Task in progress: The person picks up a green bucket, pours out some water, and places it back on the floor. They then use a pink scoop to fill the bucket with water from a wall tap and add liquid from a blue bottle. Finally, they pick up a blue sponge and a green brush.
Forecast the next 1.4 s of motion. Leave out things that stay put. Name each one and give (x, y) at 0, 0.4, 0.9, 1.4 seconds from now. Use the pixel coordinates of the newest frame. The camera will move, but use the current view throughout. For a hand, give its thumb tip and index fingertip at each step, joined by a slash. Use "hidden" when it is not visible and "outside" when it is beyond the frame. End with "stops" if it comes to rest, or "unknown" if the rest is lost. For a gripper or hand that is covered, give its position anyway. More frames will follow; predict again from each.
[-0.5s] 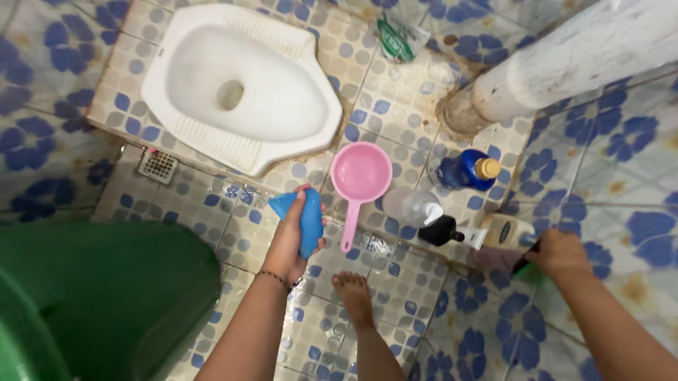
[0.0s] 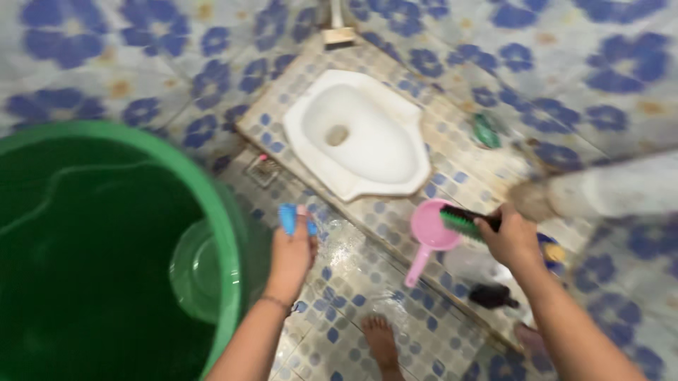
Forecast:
blue sponge: (293, 219) (157, 316) (102, 342) outside
black scrub brush with green bristles: (467, 221) (443, 214) (355, 217) outside
left hand: (298, 210)/(308, 235) (161, 285)/(164, 281) (58, 328)/(94, 292) outside
right hand: (476, 226)/(494, 223) (438, 223)/(448, 207) (389, 244)/(362, 224) outside

